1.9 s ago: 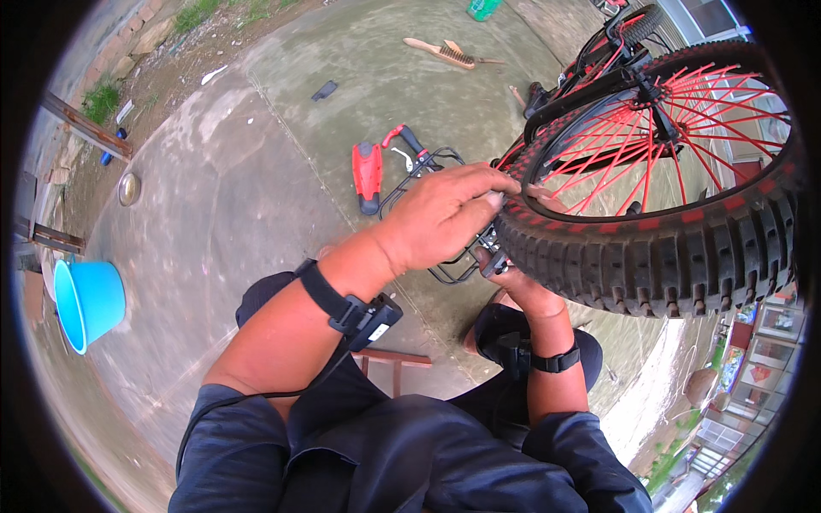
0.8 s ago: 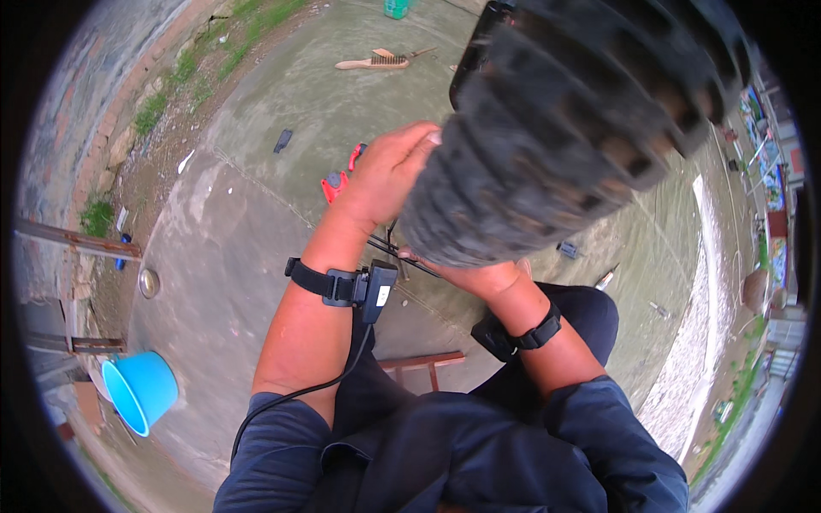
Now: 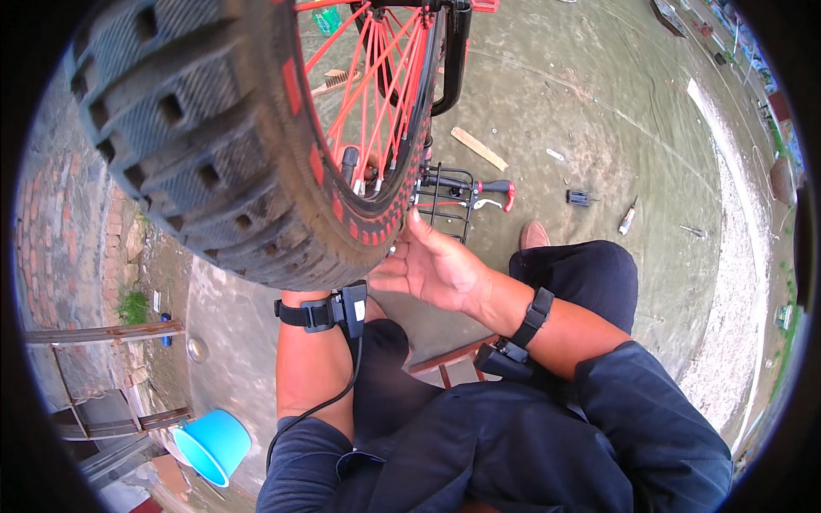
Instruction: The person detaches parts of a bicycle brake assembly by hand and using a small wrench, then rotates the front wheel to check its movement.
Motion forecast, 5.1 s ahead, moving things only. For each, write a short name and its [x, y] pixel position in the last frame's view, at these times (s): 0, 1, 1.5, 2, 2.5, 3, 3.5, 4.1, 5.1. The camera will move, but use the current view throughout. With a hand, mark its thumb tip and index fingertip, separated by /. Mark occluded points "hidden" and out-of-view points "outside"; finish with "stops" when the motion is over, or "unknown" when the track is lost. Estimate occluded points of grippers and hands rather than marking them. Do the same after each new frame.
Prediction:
black bicycle brake caliper: [395, 248] [388, 248] [383, 248] [385, 243] [390, 249] [393, 242] [398, 247] [396, 248] [377, 263]
left hand: [325, 204]/[332, 193] [318, 218]/[319, 203] [319, 220]/[318, 203] [325, 212]/[321, 192] [341, 229]/[330, 207] [395, 267]/[411, 270] [409, 266]/[424, 281] [402, 269]/[421, 282] [428, 283]/[418, 277]
right hand: [414, 206]/[374, 231] [404, 196]/[369, 211] [403, 195]/[371, 213] [408, 199]/[378, 210] [404, 226]/[387, 236] [407, 231]/[393, 240] [399, 216]/[400, 240] [396, 221]/[399, 244] [685, 130]/[665, 122]

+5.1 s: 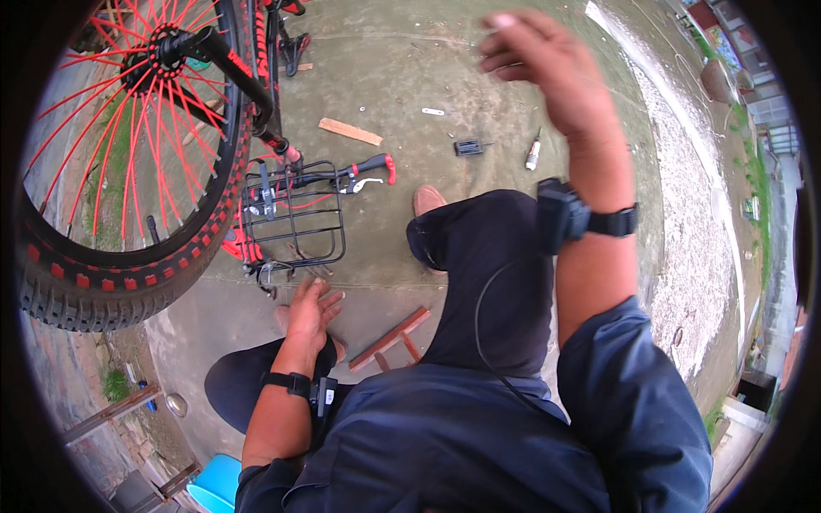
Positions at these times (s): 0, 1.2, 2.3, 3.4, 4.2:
left hand: [318, 282]/[315, 277] [281, 316]/[279, 311] [259, 395]/[261, 389] [247, 266]/[240, 255] [273, 217]/[267, 200]
right hand: [499, 25]/[482, 30] [492, 267]/[491, 270] [402, 132]/[406, 133] [383, 150]/[392, 149] [443, 168]/[447, 164]

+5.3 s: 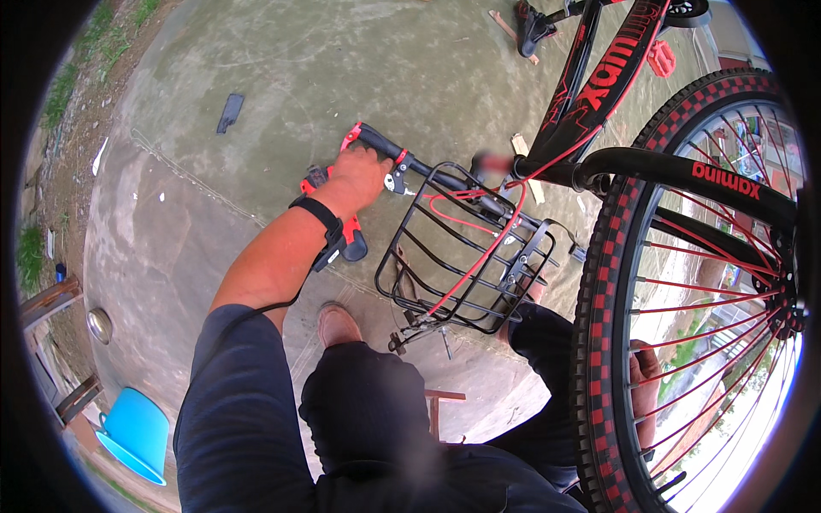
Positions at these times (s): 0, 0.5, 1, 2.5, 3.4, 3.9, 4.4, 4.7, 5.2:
black bicycle brake caliper: [416, 328] [416, 328] [416, 328] [416, 328] [413, 304] [469, 353] [501, 365] [496, 378] [474, 363]
small silver wrench: hidden hidden hidden [173, 450] [305, 451] [373, 420] [447, 423] [454, 428] [428, 414]
red and black plastic tool: [333, 212] [334, 216] [322, 193] [333, 232] stops
left hand: [375, 186]/[383, 162] [369, 179]/[371, 163] [369, 168]/[372, 160] [137, 451]/[141, 436] [281, 454]/[293, 431] [385, 417]/[390, 393] [467, 421]/[465, 408] [474, 422]/[475, 408] [450, 404]/[448, 394]
right hand: [628, 352]/[629, 342] [627, 352]/[629, 342] [627, 355]/[628, 346] [492, 379]/[492, 355] [428, 309]/[433, 283] [491, 348]/[478, 336] [532, 350]/[513, 348] [520, 354]/[500, 338] [501, 357]/[491, 311]

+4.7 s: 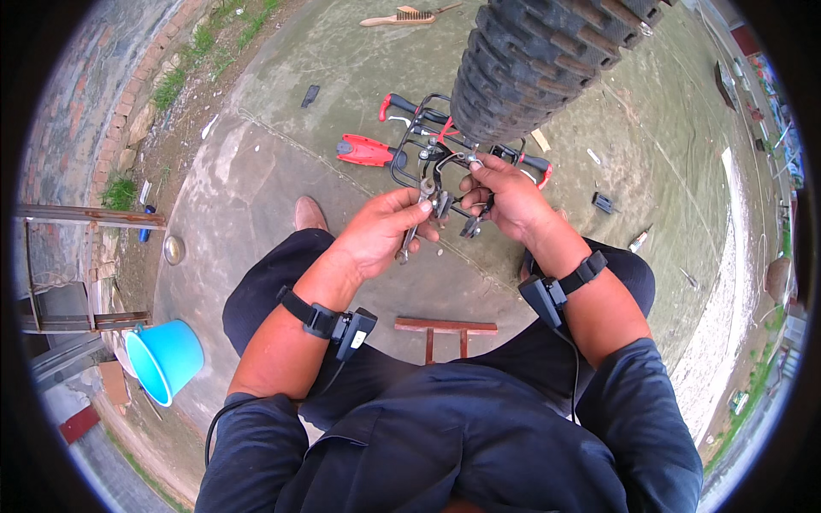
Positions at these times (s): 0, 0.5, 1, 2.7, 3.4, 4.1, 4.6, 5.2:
black bicycle brake caliper: [455, 182] [442, 182] [438, 182] [441, 187] [444, 174] stops
small silver wrench: [416, 218] [402, 220] [406, 219] [374, 186] [391, 214] stops
left hand: [428, 202]/[437, 206] [416, 202]/[421, 207] [418, 195]/[424, 202] [395, 184]/[396, 188] [404, 185]/[408, 196] stops
right hand: [474, 165]/[461, 163] [464, 177]/[459, 155] [464, 174]/[453, 162] [463, 184]/[451, 166] [473, 172]/[466, 155] [473, 170]/[469, 160] [471, 156]/[463, 157] [475, 150]/[468, 149]

